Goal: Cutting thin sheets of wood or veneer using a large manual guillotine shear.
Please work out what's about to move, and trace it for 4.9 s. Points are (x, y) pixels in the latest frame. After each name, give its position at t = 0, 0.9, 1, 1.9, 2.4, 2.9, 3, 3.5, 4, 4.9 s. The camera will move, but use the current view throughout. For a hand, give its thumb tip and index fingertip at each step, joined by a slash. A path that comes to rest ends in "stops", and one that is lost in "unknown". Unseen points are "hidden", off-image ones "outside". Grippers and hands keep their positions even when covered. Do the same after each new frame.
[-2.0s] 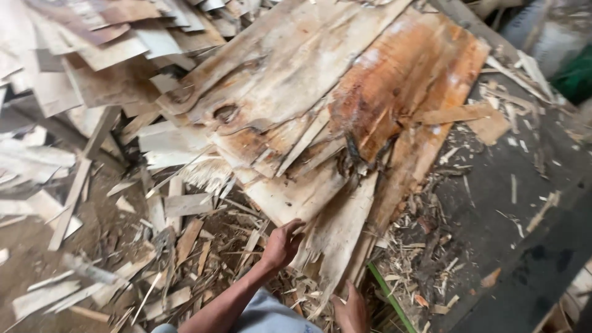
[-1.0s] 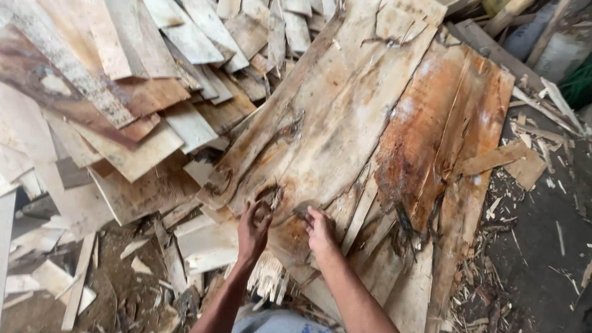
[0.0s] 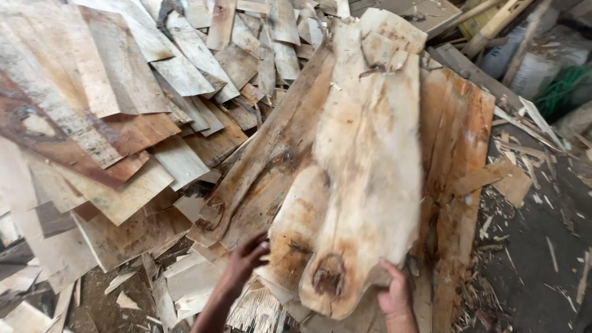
pale forked veneer sheet with knot hole: (368, 171) (452, 276) (507, 322) outside outside outside outside outside outside outside
left hand: (264, 243)/(264, 231) (399, 318)/(383, 302) outside/(419, 320) outside outside outside outside outside outside outside
right hand: (381, 259)/(379, 253) outside outside outside outside outside outside outside outside outside

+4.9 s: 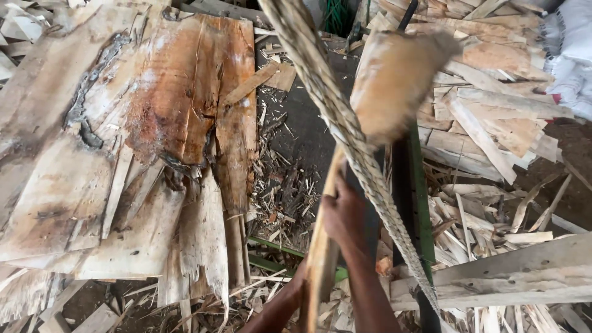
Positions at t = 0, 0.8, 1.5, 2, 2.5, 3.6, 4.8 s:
pale forked veneer sheet with knot hole: (347, 157) (274, 183) (296, 214) (306, 194) (340, 183) (361, 207) (362, 168)
green guillotine blade lever with black handle: (413, 180) (413, 180) (413, 180) (413, 180) (413, 180) (421, 159) (409, 159)
left hand: (314, 253)/(317, 246) (233, 265)/(245, 267) (269, 285)/(268, 265) (275, 281)/(276, 262) (302, 293)/(300, 266) (338, 272)/(337, 248) (340, 230)/(343, 215)
right hand: (325, 198)/(336, 176) (301, 246)/(319, 235) (324, 240)/(332, 234) (338, 247)/(338, 245) (365, 273)/(368, 268) (435, 301)/(436, 291) (410, 286)/(416, 273)

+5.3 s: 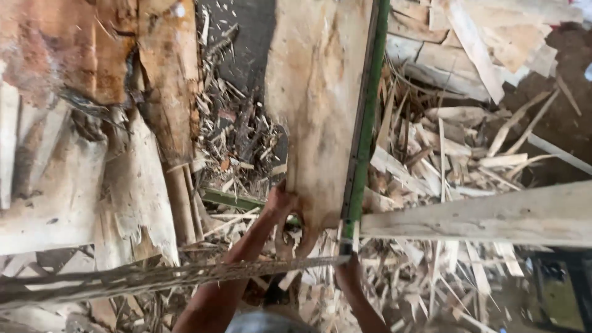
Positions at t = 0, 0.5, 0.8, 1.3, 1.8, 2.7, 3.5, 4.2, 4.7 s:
pale forked veneer sheet with knot hole: (316, 106) (316, 122) (313, 132) (307, 137) (306, 124) (314, 150) (284, 166) (296, 133) (305, 132)
green guillotine blade lever with black handle: (365, 120) (404, 127) (407, 136) (409, 135) (417, 126) (410, 133) (389, 120) (366, 118) (375, 117)
left hand: (296, 199)/(299, 183) (284, 210)/(284, 192) (281, 229)/(268, 208) (330, 239)/(317, 211) (310, 203)/(311, 193) (265, 203)/(269, 198) (235, 222)/(238, 201) (250, 197)/(252, 178) (253, 201)/(251, 178)
right hand: (338, 262)/(344, 254) (371, 282)/(375, 276) (378, 278)/(384, 270) (375, 284)/(387, 268) (375, 279)/(389, 261) (376, 285)/(386, 271) (371, 283)/(377, 274) (351, 269)/(364, 254) (351, 263)/(358, 256)

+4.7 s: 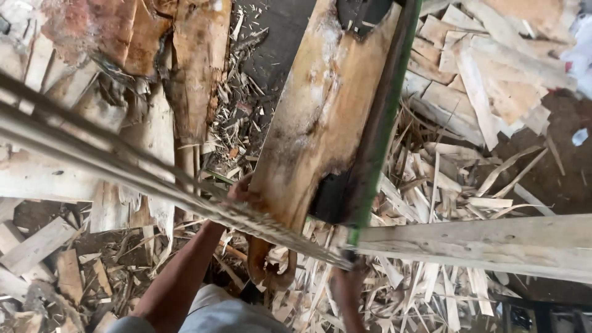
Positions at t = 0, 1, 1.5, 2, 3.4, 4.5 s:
pale forked veneer sheet with knot hole: (313, 130) (313, 124) (306, 136) (304, 139) (316, 139) (313, 143)
green guillotine blade lever with black handle: (379, 125) (391, 145) (396, 145) (398, 135) (395, 140) (378, 146)
left hand: (254, 187)/(255, 165) (257, 174)/(262, 169) (249, 175)/(256, 165) (243, 175)/(246, 172) (265, 179)/(270, 176) (261, 184)/(266, 182)
right hand: (338, 257)/(345, 252) (351, 260)/(360, 257) (360, 269)/(369, 263) (357, 268)/(366, 265) (363, 260)/(372, 256) (339, 261)/(353, 263)

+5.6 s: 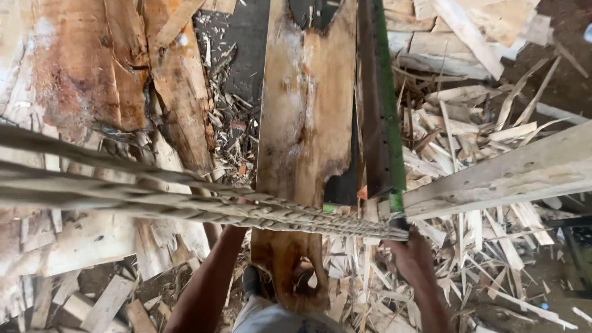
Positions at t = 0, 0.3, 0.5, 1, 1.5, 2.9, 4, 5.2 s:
pale forked veneer sheet with knot hole: (301, 143) (262, 153) (240, 164) (185, 269) (179, 246) (148, 115) (173, 107) (135, 131)
green guillotine blade lever with black handle: (381, 106) (373, 117) (367, 120) (367, 120) (367, 120) (357, 108) (353, 109) (354, 158)
left hand: (241, 224)/(243, 215) (198, 238)/(201, 227) (168, 252)/(171, 240) (112, 305)/(123, 285) outside/(80, 317) (221, 155)/(228, 153) (267, 153)/(270, 155) (244, 184)/(247, 188)
right hand: (384, 235)/(394, 232) (386, 240)/(404, 229) (333, 263)/(348, 251) (253, 197)/(257, 194) (307, 176)/(305, 178) (398, 262)/(382, 249) (359, 243)/(371, 224) (396, 243)/(378, 239)

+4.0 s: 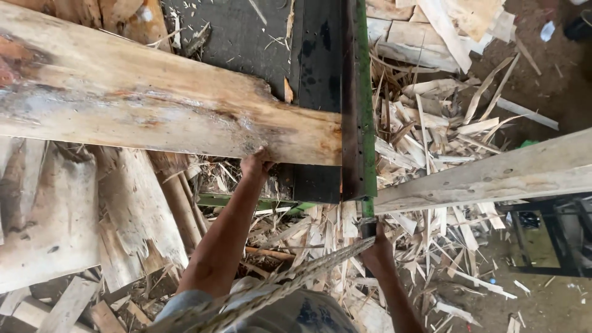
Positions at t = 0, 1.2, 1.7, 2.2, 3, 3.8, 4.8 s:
pale forked veneer sheet with knot hole: (157, 102) (117, 131) (148, 178) (103, 136) outside (23, 203) (121, 71)
green guillotine blade lever with black handle: (359, 106) (361, 156) (345, 91) stops
left hand: (261, 147)/(264, 149) (240, 183)/(243, 186) (194, 228)/(195, 220) (126, 184)/(138, 188) outside (147, 236)/(155, 233) (131, 148)/(127, 122)
right hand: (361, 238)/(371, 219) (399, 237)/(380, 233) (296, 253)/(300, 225) unknown

